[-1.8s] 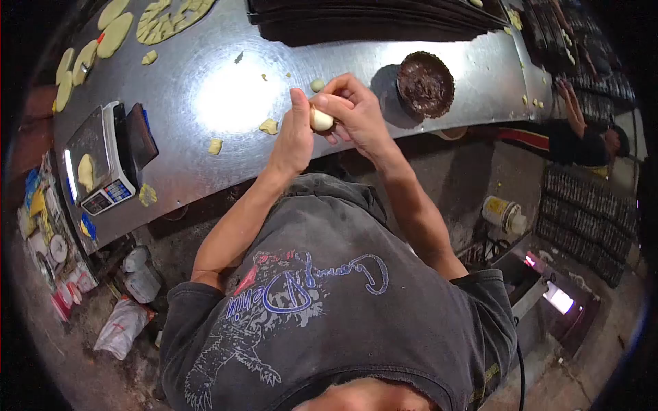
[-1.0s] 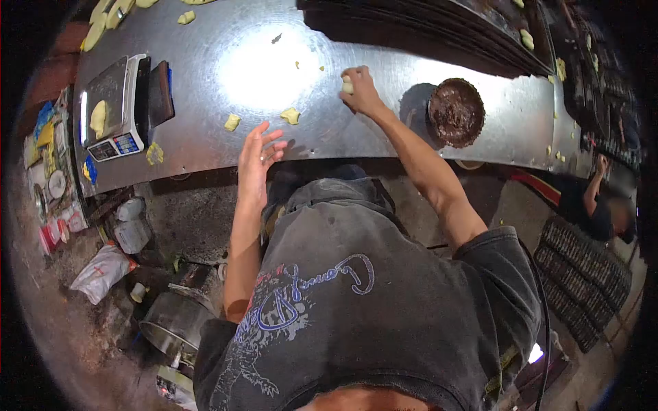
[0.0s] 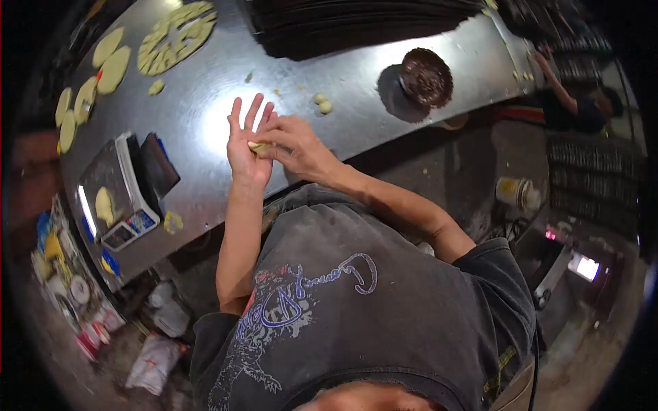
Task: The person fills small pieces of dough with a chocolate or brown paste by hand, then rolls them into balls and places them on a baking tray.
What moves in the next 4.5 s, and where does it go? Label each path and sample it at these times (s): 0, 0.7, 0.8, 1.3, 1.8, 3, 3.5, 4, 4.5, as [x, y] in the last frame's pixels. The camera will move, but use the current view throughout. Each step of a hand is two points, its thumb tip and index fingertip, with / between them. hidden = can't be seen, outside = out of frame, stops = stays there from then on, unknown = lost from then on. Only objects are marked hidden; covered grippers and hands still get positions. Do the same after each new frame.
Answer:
small dough piece: [257, 147] [452, 91] [448, 80] [426, 77] [354, 77] [386, 74] [370, 95] [330, 124] [335, 103]
left hand: [225, 115]/[240, 97] [431, 126]/[419, 87] [418, 125]/[407, 100] [403, 113]/[397, 104] [332, 92]/[323, 76] [375, 81]/[364, 60] [329, 94]/[368, 87] [307, 114]/[307, 119] [238, 168]/[227, 158]
right hand: [266, 154]/[259, 140] [428, 89]/[420, 89] [427, 82]/[423, 82] [421, 62]/[408, 71] [348, 95]/[339, 73] [375, 77]/[372, 74] [354, 86]/[347, 74] [335, 123]/[328, 111] [290, 144]/[295, 109]

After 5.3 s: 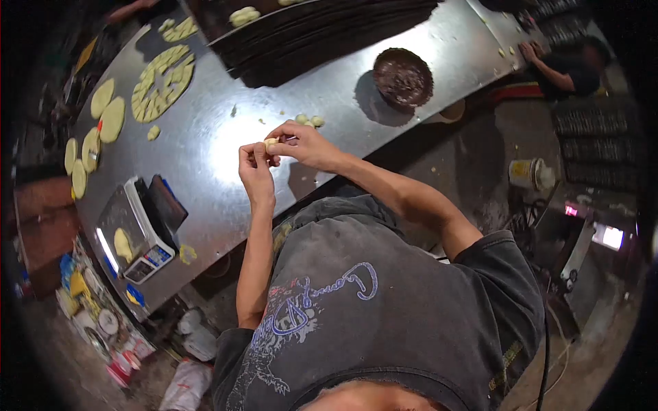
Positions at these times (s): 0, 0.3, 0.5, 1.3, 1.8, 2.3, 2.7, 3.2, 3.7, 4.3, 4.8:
small dough piece: [271, 145] [326, 113] [344, 101] [386, 76] [318, 94] [296, 85] [280, 129] [239, 170] [259, 150] [326, 145] [310, 106]
left hand: [262, 142]/[263, 148] [345, 111]/[335, 94] [397, 121]/[383, 92] [317, 123]/[321, 117] [300, 95]/[309, 95] [278, 102]/[277, 82] [274, 138]/[272, 129] [223, 163]/[244, 161] [260, 147]/[258, 130] [303, 135]/[337, 141] [302, 129]/[283, 120]
right hand: [271, 150]/[267, 140] [328, 116]/[322, 108] [367, 112]/[355, 104] [387, 61]/[381, 69] [331, 77]/[316, 79] [317, 90]/[302, 66] [288, 116]/[279, 118] [244, 180]/[240, 168] [259, 140]/[267, 138] [317, 136]/[322, 138] [313, 116]/[307, 104]

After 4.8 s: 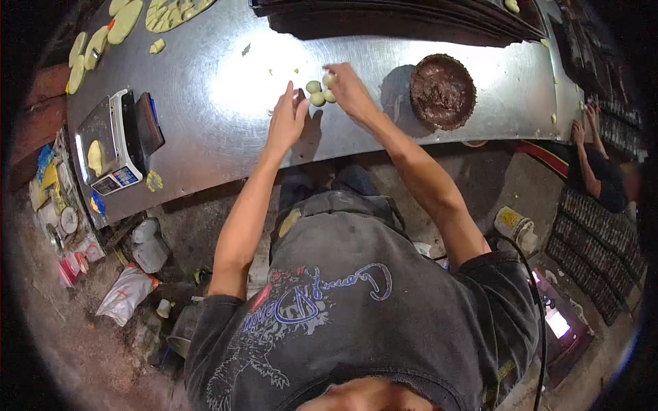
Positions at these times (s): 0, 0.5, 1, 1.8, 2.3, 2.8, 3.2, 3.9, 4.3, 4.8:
pale dough ball: [317, 99] [328, 100] [310, 105] [380, 11] outside stops
small dough piece: [329, 79] hidden hidden hidden outside outside outside outside outside hidden
bunch of cut dough pieces: hidden hidden hidden hidden [189, 13] [189, 13] [189, 14] [174, 11] [209, 119] [216, 130]
small dough piece: hidden hidden hidden hidden hidden hidden hidden hidden [210, 124] [233, 137]
left hand: [308, 102]/[293, 82] [316, 104]/[319, 91] [241, 144]/[240, 138] [236, 180]/[235, 171] [180, 146]/[185, 138] [154, 32]/[159, 26] [166, 10]/[162, 1] [155, 12]/outside [200, 146]/[203, 133] [231, 161]/[234, 151]
right hand: [328, 91]/[326, 75] [330, 105]/[318, 86] [303, 117]/[304, 99] outside [227, 144]/[223, 139] [163, 35]/[167, 35] outside [162, 9]/[168, 5] [223, 141]/[214, 131] [251, 148]/[244, 139]

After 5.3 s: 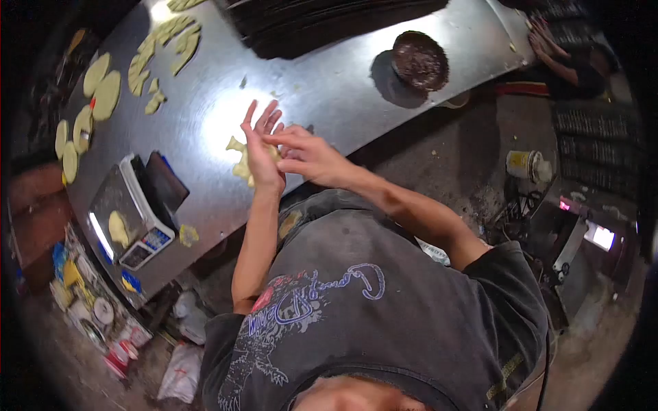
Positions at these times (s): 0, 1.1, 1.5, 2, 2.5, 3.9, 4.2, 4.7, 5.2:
small dough piece: [271, 152] [385, 57] [382, 62] [304, 84] [323, 120] [379, 103] [348, 104] [335, 99] [335, 99]
left hand: [242, 123]/[258, 103] [402, 110]/[391, 101] [379, 100]/[369, 88] [315, 98]/[302, 80] [322, 136]/[314, 111] [415, 82]/[428, 82] [351, 98]/[379, 86] [281, 152]/[279, 145] [194, 200]/[201, 186]
right hand: [281, 161]/[269, 144] [407, 50]/[406, 46] [408, 44]/[400, 49] [332, 95]/[319, 70] [331, 116]/[319, 114] [415, 84]/[412, 78] [368, 85]/[365, 84] [333, 112]/[330, 93] [259, 173]/[254, 163]

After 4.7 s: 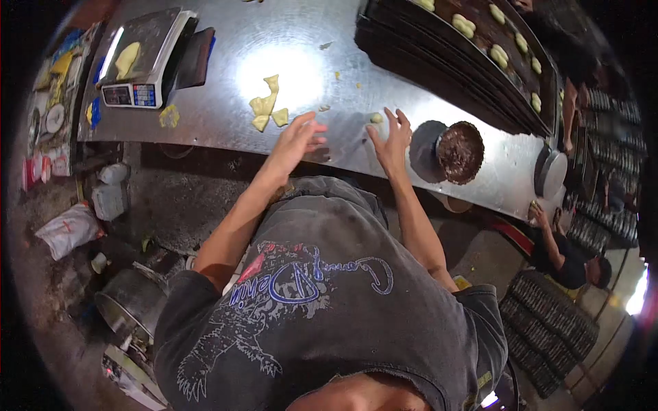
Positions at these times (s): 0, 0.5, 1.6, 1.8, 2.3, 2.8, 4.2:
small dough piece: [280, 117] [277, 115] [443, 148] [442, 140] [408, 116] [343, 108] [407, 146]
left hand: [311, 118]/[310, 113] [209, 89]/[224, 85] [422, 169]/[426, 148] [418, 167]/[419, 155] [415, 136]/[415, 124] [338, 115]/[344, 103] [428, 126]/[437, 156]
right hand: [370, 128]/[382, 113] [271, 120]/[274, 109] [460, 149]/[454, 146] [452, 139]/[452, 141] [447, 130]/[430, 111] [356, 107]/[352, 101] [437, 139]/[432, 142]

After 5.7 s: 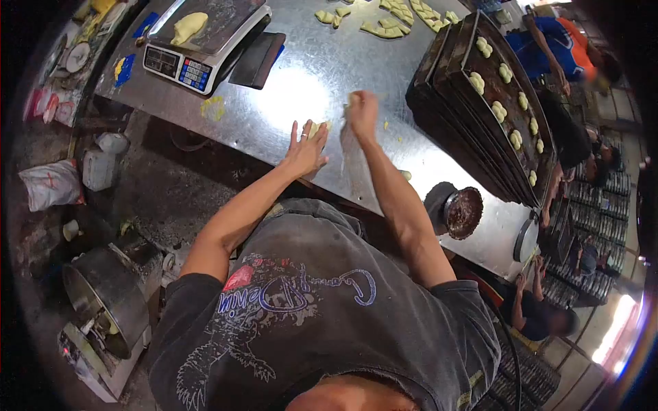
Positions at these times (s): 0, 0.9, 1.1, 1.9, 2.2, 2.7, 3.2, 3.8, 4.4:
small dough piece: [354, 100] [454, 229] [453, 224] [456, 181] [442, 167] [431, 174] [464, 191] [464, 213] [410, 190]
left hand: [326, 158]/[325, 131] [463, 246]/[476, 228] [452, 238]/[466, 219] [450, 194]/[449, 181] [440, 178]/[443, 161] [444, 157]/[435, 167] [472, 199]/[473, 183] [475, 193]/[464, 217] [386, 191]/[376, 186]
right hand: [356, 98]/[354, 97] [459, 220]/[458, 211] [464, 221]/[462, 212] [468, 196]/[462, 175] [450, 179]/[444, 167] [422, 186]/[433, 180] [472, 192]/[467, 187] [470, 203]/[465, 202] [408, 194]/[414, 184]

